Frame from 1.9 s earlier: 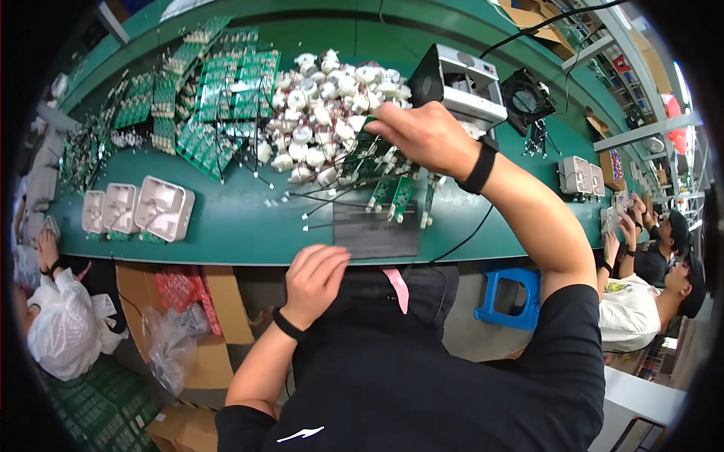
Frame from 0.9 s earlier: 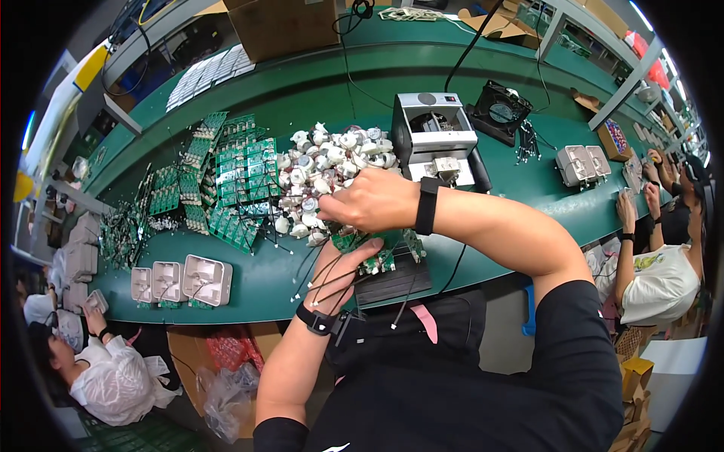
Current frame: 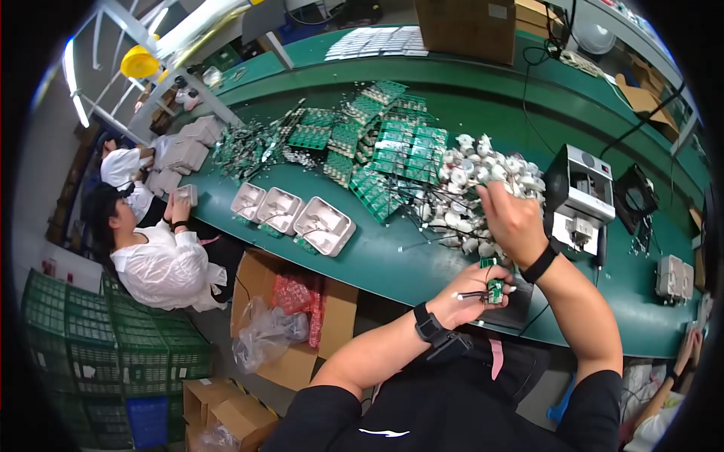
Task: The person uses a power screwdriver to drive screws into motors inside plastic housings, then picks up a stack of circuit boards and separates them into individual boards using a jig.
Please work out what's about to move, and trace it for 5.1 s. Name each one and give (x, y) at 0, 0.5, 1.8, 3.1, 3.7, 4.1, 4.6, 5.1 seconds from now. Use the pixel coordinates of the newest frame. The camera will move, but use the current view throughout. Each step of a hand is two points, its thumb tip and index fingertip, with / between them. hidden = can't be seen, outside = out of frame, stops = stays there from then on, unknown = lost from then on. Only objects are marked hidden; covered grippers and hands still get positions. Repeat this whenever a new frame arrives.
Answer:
green circuit board panel with black wires: (489, 271) (458, 287) hidden hidden hidden hidden hidden hidden
green circuit board panel with black wires: (409, 151) (409, 151) (409, 151) (369, 135) (485, 228) (522, 273) (502, 278) (495, 277)
dark slotted jig plate: (508, 307) (508, 307) (508, 307) (496, 294) (512, 294) (495, 294) stops
left hand: (500, 269)/(507, 271) (416, 247)/(482, 247) (231, 158)/(245, 158) (352, 147)/(344, 140) (418, 242)/(408, 228) (470, 309)/(465, 275) (473, 313)/(475, 278) (474, 314)/(470, 279)
right hand: (477, 196)/(490, 201) (437, 264)/(450, 261) (584, 275)/(582, 275) (494, 324)/(495, 298) (524, 250)/(539, 217) (542, 272)/(547, 256) (519, 285)/(520, 270) (515, 285)/(519, 270)

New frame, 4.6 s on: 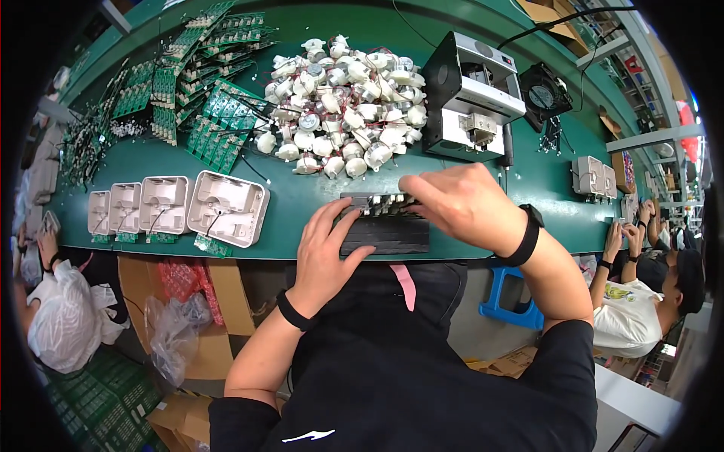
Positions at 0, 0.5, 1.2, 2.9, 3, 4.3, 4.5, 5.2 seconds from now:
green circuit board panel with black wires: (390, 205) (380, 205) (400, 197) (381, 199) (381, 200) (380, 172) (366, 227) (404, 179)
left hand: (365, 249)/(355, 208) (366, 250)/(349, 210) (359, 247)/(340, 202) (381, 288)/(381, 268) (381, 286)/(382, 265) (377, 268)/(381, 253) (374, 270)/(376, 257) (353, 178)/(360, 172)
right hand: (415, 209)/(414, 191) (409, 210)/(411, 191) (430, 211)/(435, 188) (400, 193)/(398, 178) (400, 195)/(398, 180) (366, 145)/(356, 126) (393, 230)/(373, 219) (419, 129)/(423, 122)

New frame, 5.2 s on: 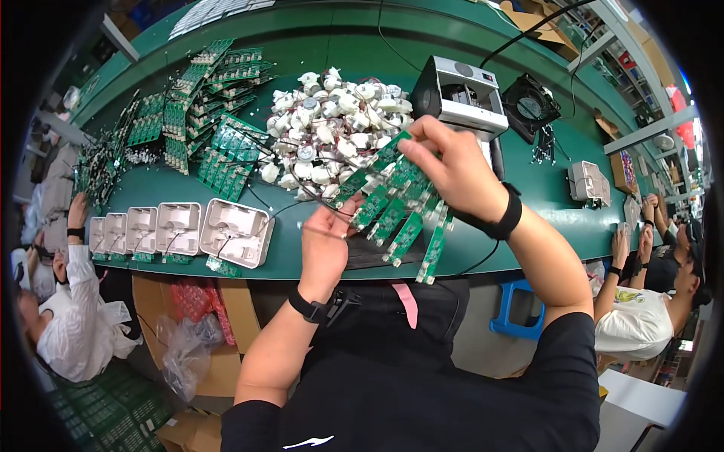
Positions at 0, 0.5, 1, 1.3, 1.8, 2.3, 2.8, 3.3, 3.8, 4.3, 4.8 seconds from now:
green circuit board panel with black wires: (398, 201) (428, 179) (402, 208) (397, 211) (384, 214) (398, 219) (361, 212) (287, 310) (168, 270) hidden hidden
left hand: (350, 203)/(357, 197) (357, 204)/(357, 196) (394, 229)/(406, 210) (398, 229)/(407, 212) (371, 211)/(367, 192) (409, 223)/(419, 219) (296, 168)/(373, 165) (234, 304)/(294, 252) (122, 268)/(152, 236) (70, 205)/(82, 210) (225, 186)/(207, 165)
right hand: (404, 154)/(408, 148) (442, 125)/(447, 119) (376, 158)/(374, 146) (363, 171)/(361, 154) (357, 179)/(361, 159) (347, 164)/(351, 148) (342, 197)/(337, 170) (420, 328)/(425, 322) (406, 319)/(410, 310) (440, 309)/(450, 301) (403, 304)/(408, 290)

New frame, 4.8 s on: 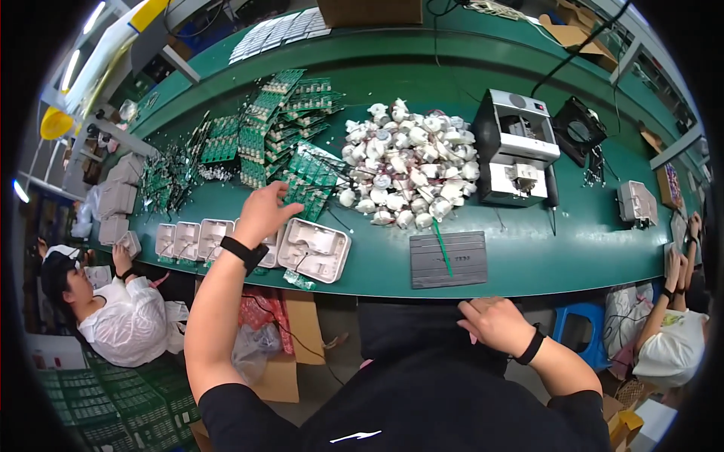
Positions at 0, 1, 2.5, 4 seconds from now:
green circuit board panel with black wires: (311, 180) (332, 158) (444, 261) (458, 281)
left hand: (302, 208)/(283, 187) (300, 193)/(284, 175) (430, 292)/(420, 258) (439, 296)/(433, 254)
right hand: (464, 326)/(470, 313) (524, 261)/(544, 229) (466, 265)/(466, 249) (480, 293)/(483, 272)

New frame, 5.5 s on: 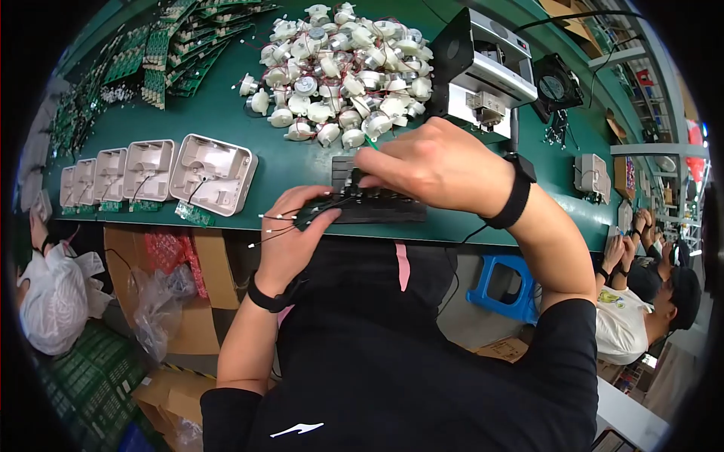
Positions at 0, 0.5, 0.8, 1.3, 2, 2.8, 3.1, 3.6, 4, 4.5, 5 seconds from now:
green circuit board panel with black wires: (362, 201) (347, 209) (338, 210) (380, 171) (409, 143) (390, 123) (401, 122) (379, 110) (375, 170) (188, 151) hidden
left hand: (330, 215)/(324, 187) (340, 221)/(334, 192) (342, 220)/(333, 187) (340, 216)/(325, 184) (389, 147)/(391, 135) (392, 136)/(390, 135) (431, 149)/(433, 151) (349, 102)/(414, 123) (310, 125)/(405, 138) (155, 149)/(197, 99) unknown
right hand: (373, 183)/(382, 166) (393, 202)/(383, 189) (378, 206)/(374, 191) (363, 141)/(375, 119) (385, 88)/(405, 82) (354, 67)/(372, 61) (343, 44)/(363, 40) (368, 30)/(385, 43) (369, 149)/(384, 138) (393, 22)/outside (552, 152)/(541, 141)

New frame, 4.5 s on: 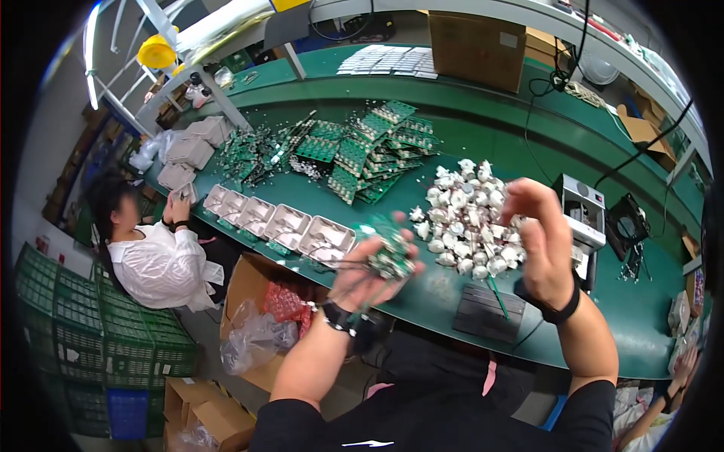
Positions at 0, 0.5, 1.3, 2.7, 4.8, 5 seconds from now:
green circuit board panel with black wires: (380, 122) (380, 122) (380, 122) (380, 123) (537, 284) (510, 306)
left hand: (368, 238)/(398, 218) (201, 144)/(222, 159) (368, 143)/(356, 129) (366, 134)/(364, 115) (471, 325)/(474, 293) (438, 323)/(437, 292)
right hand: (516, 222)/(510, 190) (613, 286)/(608, 279) (579, 331)/(584, 322) (564, 345)/(574, 337) (538, 292)/(552, 275) (522, 311)/(530, 295)

